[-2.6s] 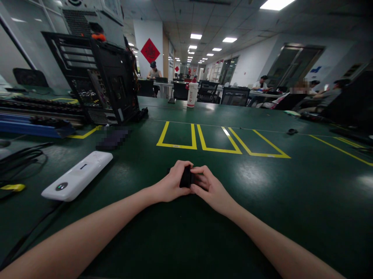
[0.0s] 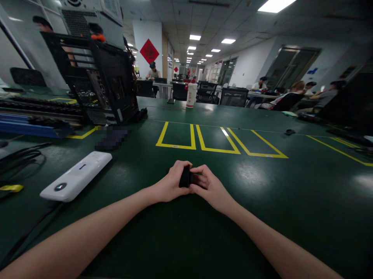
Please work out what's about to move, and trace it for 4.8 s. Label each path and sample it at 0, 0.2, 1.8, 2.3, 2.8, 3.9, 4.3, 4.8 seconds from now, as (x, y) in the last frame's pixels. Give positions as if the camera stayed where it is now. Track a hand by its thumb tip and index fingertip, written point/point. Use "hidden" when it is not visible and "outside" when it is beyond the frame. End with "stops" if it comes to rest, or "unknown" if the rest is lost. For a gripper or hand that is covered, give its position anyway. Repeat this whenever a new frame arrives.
left hand: (191, 190)/(195, 166) (193, 191)/(195, 167) (192, 190)/(197, 177) (192, 190)/(197, 177) (191, 191)/(196, 177) (192, 192)/(197, 166) stops

